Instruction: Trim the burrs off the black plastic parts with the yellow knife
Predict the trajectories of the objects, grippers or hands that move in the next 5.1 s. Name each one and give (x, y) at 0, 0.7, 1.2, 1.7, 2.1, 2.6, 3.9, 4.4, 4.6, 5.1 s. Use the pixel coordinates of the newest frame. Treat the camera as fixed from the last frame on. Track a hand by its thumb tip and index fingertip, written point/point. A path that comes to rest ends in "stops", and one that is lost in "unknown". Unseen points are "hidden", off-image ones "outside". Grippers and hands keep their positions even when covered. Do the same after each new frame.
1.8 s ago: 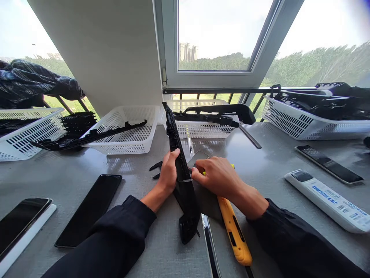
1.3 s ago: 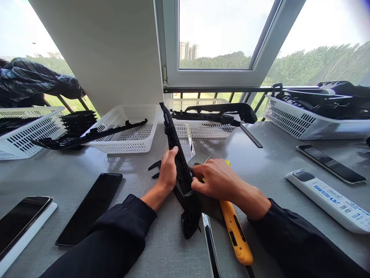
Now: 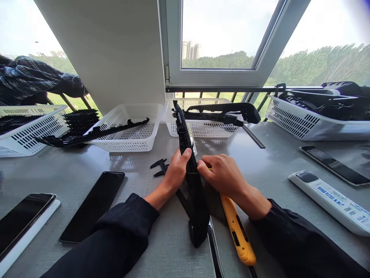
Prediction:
long black plastic part: (191, 168) (189, 167) (193, 155) (182, 153) (170, 148) (170, 148) (170, 144) (170, 141) (174, 144) (189, 132)
small yellow knife: (210, 168) (207, 178) (211, 168) (211, 170) (212, 170) (210, 174) (213, 168) (214, 166) (212, 169) (215, 164)
left hand: (193, 146)/(193, 155) (190, 144)/(192, 151) (197, 152)/(197, 157) (180, 145)/(183, 151) (169, 144)/(173, 148) (167, 142)/(172, 149) (174, 141)/(174, 142) (176, 139)/(176, 143) (175, 139)/(177, 145) (189, 146)/(200, 153)
right hand: (200, 161)/(209, 173) (196, 174)/(205, 182) (198, 159)/(208, 171) (200, 161)/(208, 173) (200, 161)/(209, 175) (200, 169)/(208, 178) (197, 155)/(207, 173) (200, 152)/(211, 171) (198, 156)/(209, 173) (200, 154)/(210, 169)

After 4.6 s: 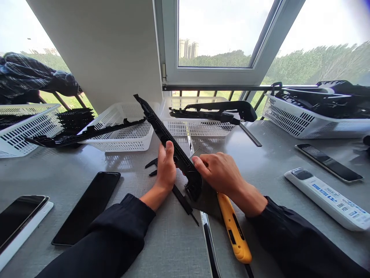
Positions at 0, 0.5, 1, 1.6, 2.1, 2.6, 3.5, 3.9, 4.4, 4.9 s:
long black plastic part: (170, 143) (185, 131) (192, 129) (191, 129) (190, 128) (189, 129) (184, 128) (182, 127) stops
small yellow knife: (209, 168) (211, 163) (216, 160) (214, 161) (211, 162) (211, 160) (210, 162) (211, 162) (210, 164) (210, 165)
left hand: (171, 139)/(174, 144) (185, 145)/(196, 152) (196, 163)/(197, 142) (186, 152)/(190, 142) (184, 148)/(187, 144) (187, 147)/(189, 143) (183, 149)/(184, 140) (182, 150)/(183, 140) (180, 148)/(182, 140) (178, 146)/(183, 141)
right hand: (194, 156)/(205, 172) (197, 153)/(207, 168) (202, 148)/(208, 161) (201, 149)/(208, 162) (196, 152)/(205, 165) (197, 150)/(207, 163) (196, 152)/(205, 165) (196, 150)/(207, 165) (196, 154)/(206, 167) (197, 155)/(206, 167)

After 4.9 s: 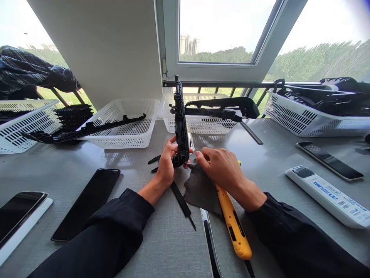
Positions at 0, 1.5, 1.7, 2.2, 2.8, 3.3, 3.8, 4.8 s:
long black plastic part: (181, 124) (182, 110) (179, 113) (171, 122) (175, 121) (175, 122) (173, 125) (187, 105)
small yellow knife: (210, 162) (207, 166) (207, 167) (204, 168) (204, 169) (207, 161) (205, 167) (208, 166)
left hand: (178, 143)/(183, 138) (181, 141)/(190, 142) unknown
right hand: (198, 153)/(207, 164) (191, 155)/(198, 169) (191, 157)/(201, 170) (189, 162)/(200, 173) (187, 160)/(195, 171) (193, 151)/(203, 166) (189, 159)/(198, 172) (192, 156)/(204, 172)

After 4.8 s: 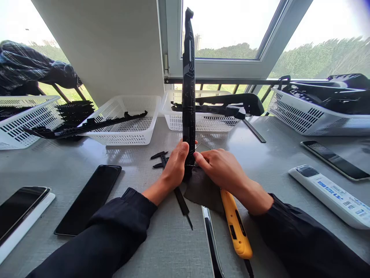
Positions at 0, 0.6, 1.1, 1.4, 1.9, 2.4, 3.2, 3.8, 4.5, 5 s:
long black plastic part: (189, 100) (195, 105) (195, 108) (192, 108) (193, 110) (191, 109) (190, 108) (183, 114) (181, 118) (179, 119)
left hand: (185, 141)/(197, 144) (188, 142)/(202, 148) (187, 141)/(202, 147) (186, 140)/(200, 146) (186, 140)/(200, 146) (186, 140)/(200, 147) (187, 140)/(199, 146) (179, 135)/(195, 143) stops

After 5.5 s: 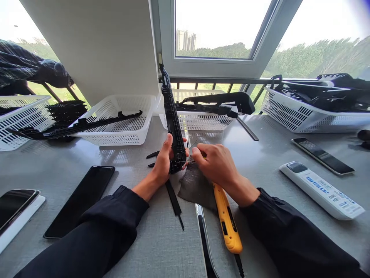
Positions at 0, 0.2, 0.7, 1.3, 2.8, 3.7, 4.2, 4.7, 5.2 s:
long black plastic part: (172, 120) (173, 119) (168, 122) (169, 121) (167, 116) (162, 117) (175, 111) (168, 115) (171, 110)
left hand: (171, 131)/(186, 141) (171, 131)/(186, 142) (167, 130)/(183, 141) (169, 131)/(184, 141) (180, 147)/(185, 141) (177, 146)/(180, 141) (185, 152)/(189, 145) (183, 145)/(186, 143) (187, 144)/(190, 145)
right hand: (193, 150)/(202, 163) (194, 150)/(202, 163) (193, 151)/(202, 164) (197, 148)/(206, 160) (196, 144)/(206, 158) (197, 146)/(205, 160) (200, 141)/(207, 158) (198, 143)/(205, 159) (197, 140)/(203, 157)

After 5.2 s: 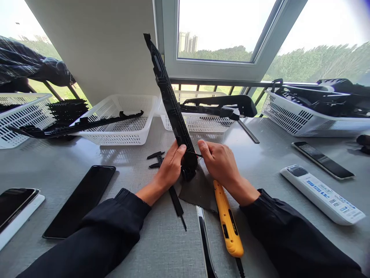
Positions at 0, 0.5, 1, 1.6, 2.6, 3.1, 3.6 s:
long black plastic part: (173, 110) (172, 113) (173, 111) (183, 119) (201, 149) (192, 138) (199, 142)
small yellow knife: (210, 158) (211, 158) (214, 155) (214, 155) (222, 148) (215, 154) (215, 153)
left hand: (189, 145)/(192, 146) (189, 144)/(189, 151) (190, 147)/(190, 154) (190, 148)/(192, 156) (196, 166)/(185, 172) (191, 154)/(185, 165) (196, 159)/(189, 168)
right hand: (199, 141)/(204, 158) (199, 141)/(206, 159) (203, 138)/(210, 157) (205, 139)/(209, 156) (217, 132)/(219, 151) (207, 138)/(214, 155) (206, 139)/(215, 155)

